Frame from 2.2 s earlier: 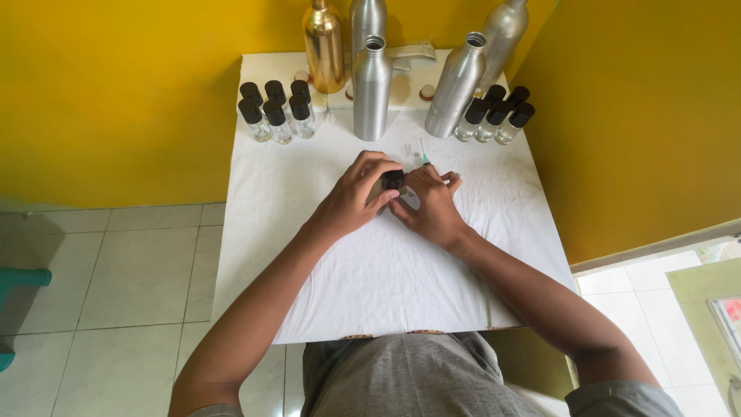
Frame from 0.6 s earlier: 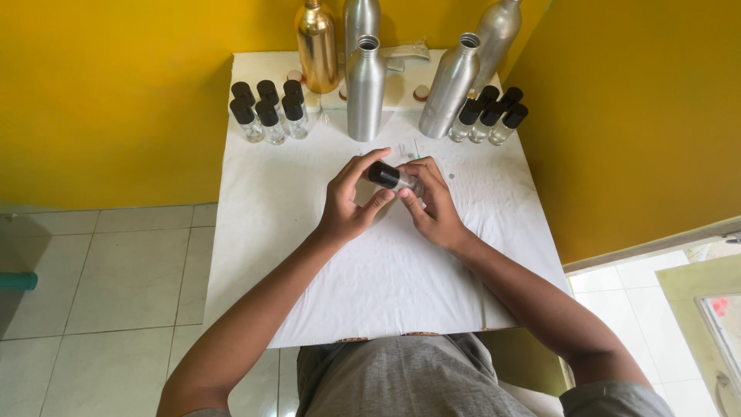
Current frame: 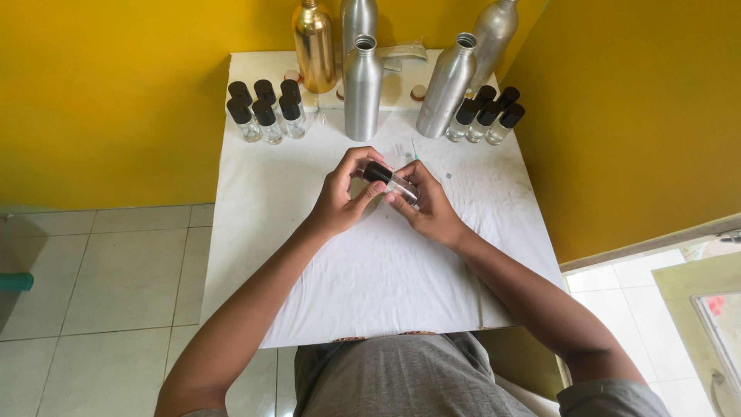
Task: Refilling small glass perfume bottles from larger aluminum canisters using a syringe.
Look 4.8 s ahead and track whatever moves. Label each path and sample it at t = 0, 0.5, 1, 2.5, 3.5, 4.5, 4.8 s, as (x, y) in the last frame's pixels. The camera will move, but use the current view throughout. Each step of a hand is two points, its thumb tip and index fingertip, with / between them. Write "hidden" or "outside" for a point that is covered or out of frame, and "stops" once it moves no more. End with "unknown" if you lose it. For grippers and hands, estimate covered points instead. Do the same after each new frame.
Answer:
small clear glass perfume bottle: (402, 188) (402, 187) (421, 185) (397, 202) (390, 197) (459, 148) (458, 150)
black bottle cap: (377, 174) (341, 150) (357, 159) (365, 168) (386, 171) (469, 129) (468, 131)
left hand: (387, 183)/(382, 159) (345, 150)/(335, 133) (361, 162)/(354, 147) (367, 166)/(371, 157) (394, 214)/(389, 156) (375, 196)/(377, 173) (373, 197)/(376, 177)
right hand: (387, 195)/(392, 178) (411, 176)/(394, 171) (447, 154)/(412, 177) (401, 193)/(383, 189) (393, 183)/(379, 195) (457, 148)/(468, 138) (455, 150)/(468, 141)

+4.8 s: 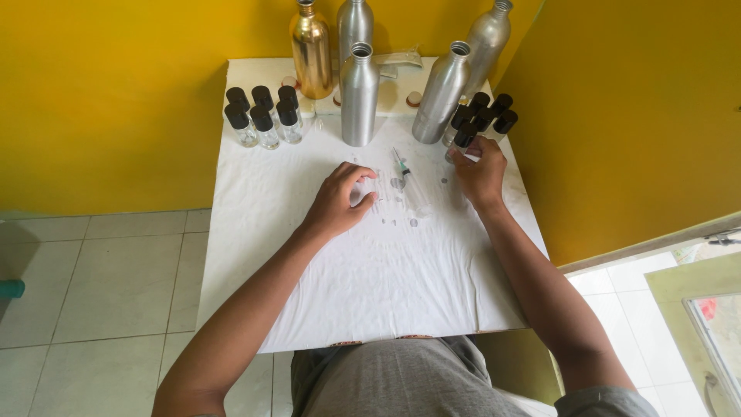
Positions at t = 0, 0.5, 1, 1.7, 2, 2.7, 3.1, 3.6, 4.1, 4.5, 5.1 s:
small clear glass perfume bottle: (247, 136) (247, 136) (247, 136) (292, 135) (392, 183) (394, 178) (404, 172) (404, 174) (402, 178) (401, 179) (385, 186)
black spray cap with dip tube: (236, 116) (236, 116) (236, 116) (278, 118) (370, 170) (368, 168) (329, 154) (326, 155) (320, 142) stops
left hand: (372, 199)/(375, 179) (365, 186)/(371, 178) (238, 134)/(221, 94) (293, 129)/(269, 96) (379, 188)/(369, 153) (355, 172)/(349, 179) (331, 161)/(318, 148) (331, 171)/(315, 150) (335, 176)/(328, 158) (344, 181)/(337, 151) (382, 198)/(380, 192)
right hand: (452, 153)/(466, 144) (451, 153)/(485, 130) (422, 171)/(420, 171) (405, 182)/(402, 175) (383, 197)/(382, 174) (391, 187)/(391, 170) (399, 182)/(401, 162) (399, 183)/(399, 167) (396, 187)/(399, 170) (396, 190)/(399, 172) (385, 201)/(388, 183)

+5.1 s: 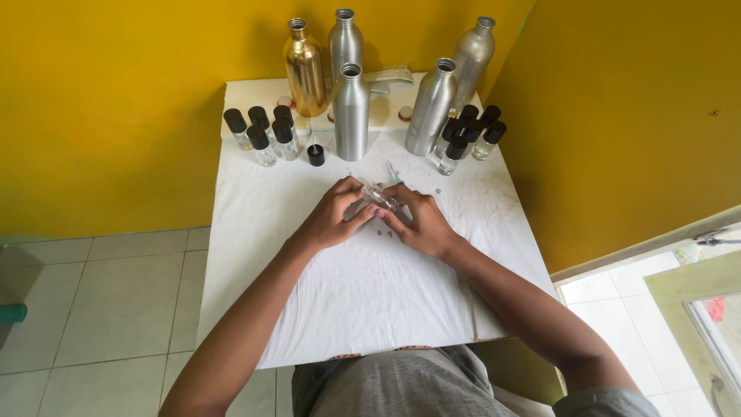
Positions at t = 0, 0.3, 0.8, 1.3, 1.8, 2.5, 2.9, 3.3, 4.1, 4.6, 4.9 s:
small clear glass perfume bottle: (379, 198) (359, 193) (342, 186) stops
clear plastic syringe with needle: (397, 182) (397, 182) (397, 182) (389, 205) (490, 25) (461, 36) (447, 41) (441, 46) stops
left hand: (376, 209)/(374, 204) (367, 199)/(368, 179) (339, 174)/(347, 180) (338, 177)/(350, 177) (340, 182)/(352, 180) (330, 179)/(348, 179) (333, 179)/(350, 183) (335, 184)/(350, 183) stops
right hand: (379, 212)/(381, 196) (380, 213)/(373, 194) (441, 198)/(414, 196) (397, 208)/(385, 200) (503, 17)/(501, 5) (476, 19)/(466, 16) (466, 3)/(448, 14) (452, 6)/(445, 12) (460, 7)/(443, 23) (459, 8)/(440, 24) (456, 2)/(437, 16)

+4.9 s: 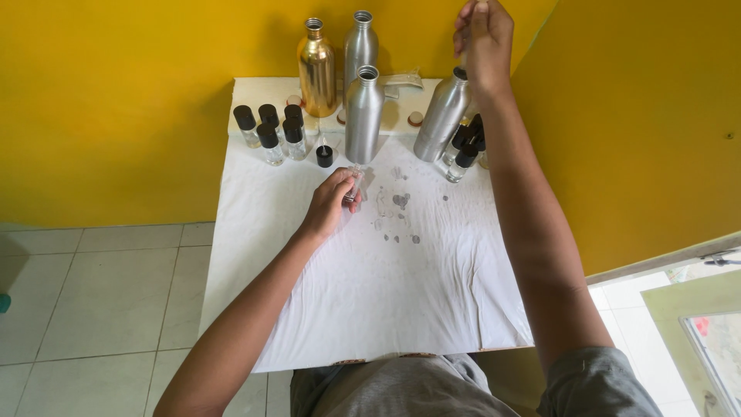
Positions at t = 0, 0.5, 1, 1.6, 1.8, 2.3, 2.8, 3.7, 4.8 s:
small clear glass perfume bottle: (351, 186) (352, 185) (352, 186) (352, 186) (353, 187) (359, 194) (360, 191) (367, 200) (371, 198)
clear plastic syringe with needle: (465, 52) hidden hidden (467, 56) (501, 36) (468, 92) (438, 123) (422, 151) (428, 146)
left hand: (349, 180)/(363, 179) (350, 179)/(362, 179) (350, 179)/(362, 179) (351, 181)/(364, 179) (352, 184)/(363, 183) (366, 198)/(372, 184) (363, 193)/(373, 186) (379, 205)/(381, 190) (384, 208)/(381, 184)
right hand: (482, 3)/(461, 17) outside/(462, 9) outside/(463, 17) outside/(482, 15) outside/(521, 3) (510, 65)/(486, 70) (475, 98)/(455, 100) (456, 95)/(435, 133) (465, 111)/(450, 141)

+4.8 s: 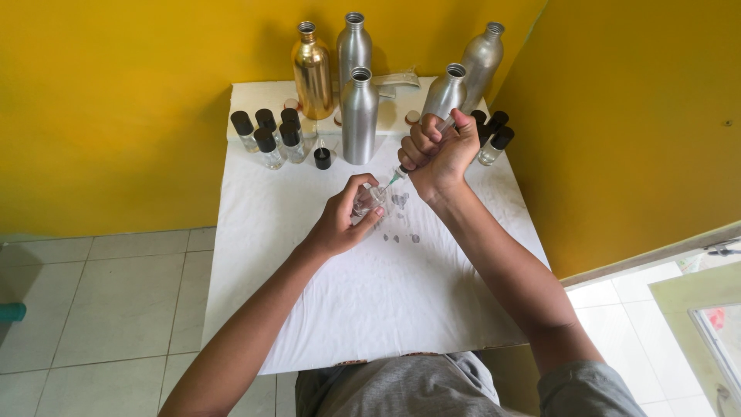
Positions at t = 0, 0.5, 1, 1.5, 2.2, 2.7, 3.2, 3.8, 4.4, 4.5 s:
small clear glass perfume bottle: (368, 202) (367, 200) (367, 201) (366, 202) (365, 200) (349, 191) stops
clear plastic syringe with needle: (424, 147) (424, 148) (423, 147) (423, 147) (436, 131) (535, 9) (466, 44) (453, 51) hidden hidden
left hand: (381, 210)/(377, 187) (374, 206)/(382, 191) (380, 208)/(375, 186) (380, 206)/(377, 190) (377, 202)/(374, 188) (362, 194)/(360, 180) (363, 196)/(361, 182) stops
right hand: (460, 110)/(445, 141) (458, 112)/(445, 140) (458, 113)/(445, 141) (457, 113)/(444, 141) (481, 98)/(460, 122) outside outside/(464, 3) (460, 11)/(439, 22) (468, 10)/(450, 27) (471, 10)/(451, 27)

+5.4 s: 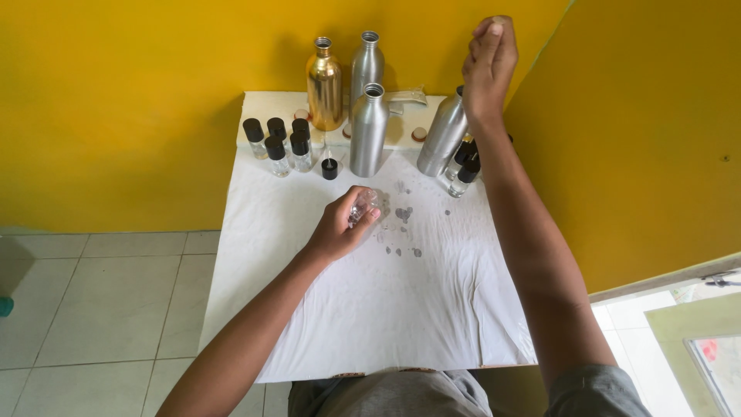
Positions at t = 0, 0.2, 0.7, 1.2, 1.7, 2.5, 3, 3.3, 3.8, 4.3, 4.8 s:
clear plastic syringe with needle: hidden (527, 44) (446, 134) (433, 145) (433, 144) (430, 146) (427, 148) (427, 148) (426, 149) (408, 153) (409, 162)
right hand: (496, 26)/(474, 37) (567, 31)/(539, 22) (483, 111)/(465, 112) (467, 121)/(451, 124) (463, 122)/(448, 124) (461, 123)/(444, 125) (457, 125)/(441, 127) (456, 124)/(441, 126) (452, 127)/(438, 130) (433, 126)/(419, 124) (434, 120)/(422, 160)

